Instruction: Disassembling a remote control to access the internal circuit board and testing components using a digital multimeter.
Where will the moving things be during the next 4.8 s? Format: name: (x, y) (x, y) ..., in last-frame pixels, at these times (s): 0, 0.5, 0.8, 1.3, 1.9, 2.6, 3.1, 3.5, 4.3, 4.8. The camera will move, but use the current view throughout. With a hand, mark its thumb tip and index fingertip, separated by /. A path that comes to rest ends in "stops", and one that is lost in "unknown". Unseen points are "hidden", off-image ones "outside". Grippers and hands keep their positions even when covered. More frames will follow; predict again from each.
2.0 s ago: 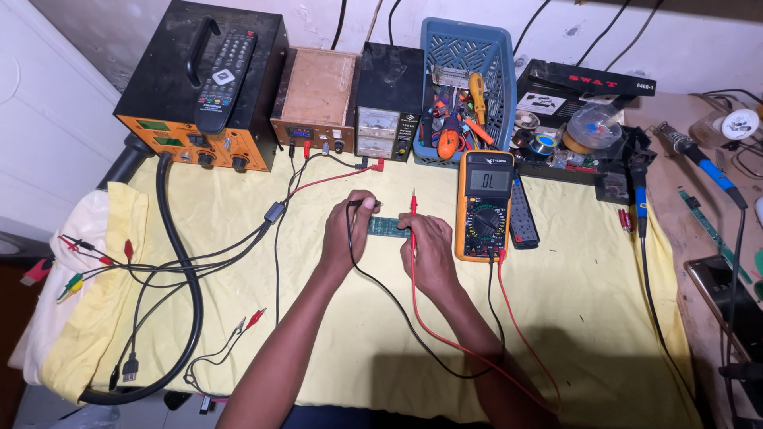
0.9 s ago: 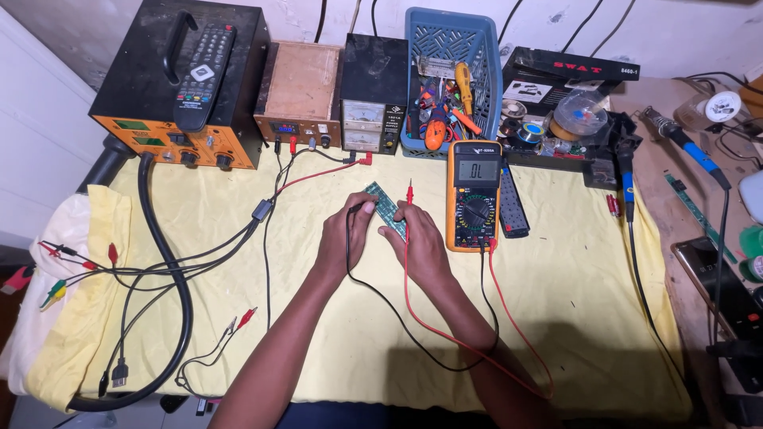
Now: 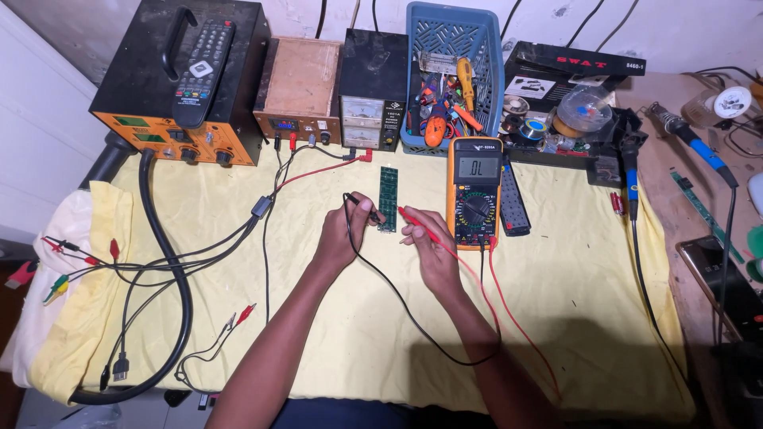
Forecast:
left hand: (370, 200)/(377, 212) (376, 201)/(380, 212) (378, 202)/(382, 213) (383, 205)/(383, 213) stops
right hand: (416, 226)/(405, 207) (411, 224)/(405, 226) (407, 223)/(400, 225) (408, 224)/(400, 226) (406, 223)/(400, 226) (406, 222)/(401, 227) (406, 223)/(401, 227) (407, 222)/(401, 227) (408, 217)/(400, 218) (404, 219)/(398, 219)

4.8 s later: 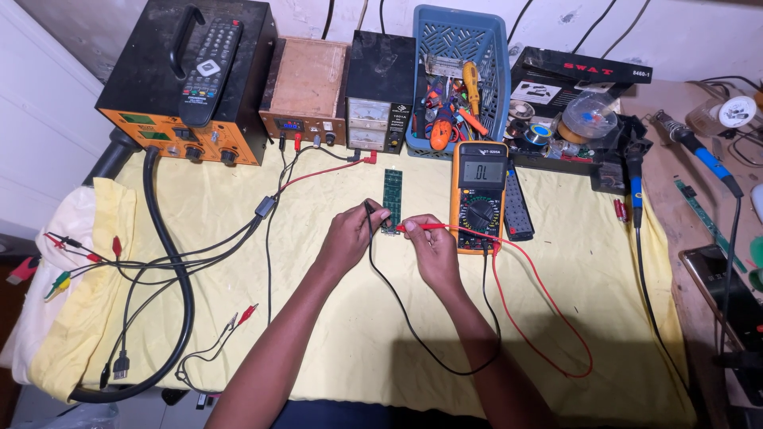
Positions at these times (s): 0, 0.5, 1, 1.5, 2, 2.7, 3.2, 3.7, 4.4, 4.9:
green and brown circuit board: (392, 200) (392, 200) (392, 200) (392, 200) (392, 200) (392, 200) (392, 200) (394, 188) (368, 171) (406, 187)
black multimeter probe: (377, 214) (378, 214) (378, 215) (378, 216) (377, 215) (367, 218) (442, 249) (439, 237) (395, 235) (407, 240)
red multimeter probe: (422, 226) (420, 227) (421, 227) (421, 228) (421, 228) (427, 229) (435, 228) (442, 223) (412, 220) (417, 224)
left hand: (390, 210)/(387, 217) (390, 210)/(387, 218) (389, 211)/(387, 218) (389, 211)/(387, 218) (389, 210)/(387, 218) (369, 202)/(379, 199) (387, 232)/(406, 217) (398, 210)/(383, 199) (356, 178)/(382, 170) (404, 204)/(390, 174)
right hand: (409, 222)/(402, 222) (408, 222)/(401, 221) (411, 221)/(404, 221) (411, 221)/(403, 223) (409, 223)/(403, 224) (416, 225)/(407, 211) (420, 237)/(412, 220) (425, 229)/(416, 222) (415, 246)/(399, 208) (414, 221)/(405, 202)

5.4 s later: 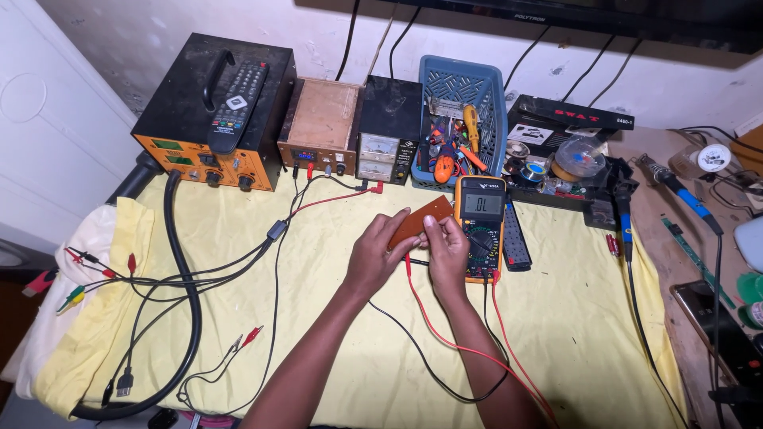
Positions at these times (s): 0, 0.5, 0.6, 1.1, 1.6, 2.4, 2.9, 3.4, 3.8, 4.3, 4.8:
green and brown circuit board: (420, 222) (422, 226) (422, 223) (438, 220) (441, 222) (424, 233) (441, 222) stops
left hand: (416, 241)/(407, 211) (418, 242)/(412, 215) (419, 243)/(412, 214) (414, 243)/(408, 214) (415, 243)/(407, 210) (395, 228)/(395, 231) (395, 228)/(400, 212) (398, 231)/(405, 215) (402, 236)/(404, 216) (402, 237)/(404, 217) (393, 226)/(400, 224)
right hand: (430, 220)/(424, 224) (431, 226)/(424, 231) (422, 231)/(420, 229) (441, 226)/(437, 227) (435, 232)/(428, 233) (420, 235)/(416, 243) (438, 230)/(429, 236) stops

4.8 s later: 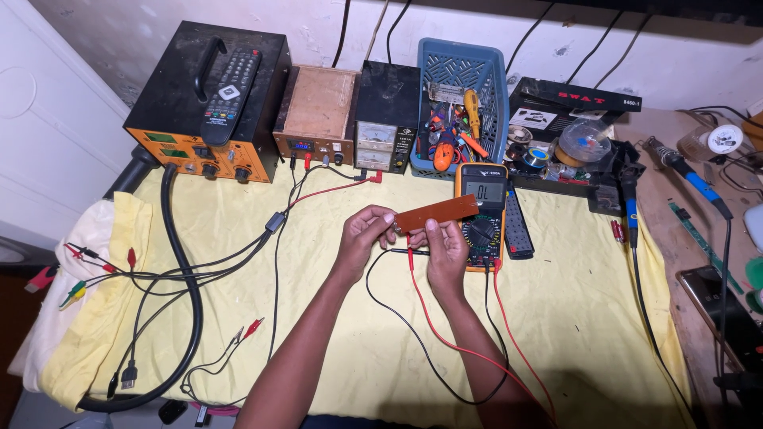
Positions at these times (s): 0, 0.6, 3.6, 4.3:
green and brown circuit board: (436, 213) (416, 200) (416, 207) (418, 207)
left hand: (391, 217)/(398, 215) (376, 208)/(381, 207) (384, 212)/(388, 215) (384, 212)/(389, 213)
right hand: (432, 221)/(424, 227) (413, 263)/(415, 249) (706, 390)/(726, 385) (706, 378)/(710, 381)

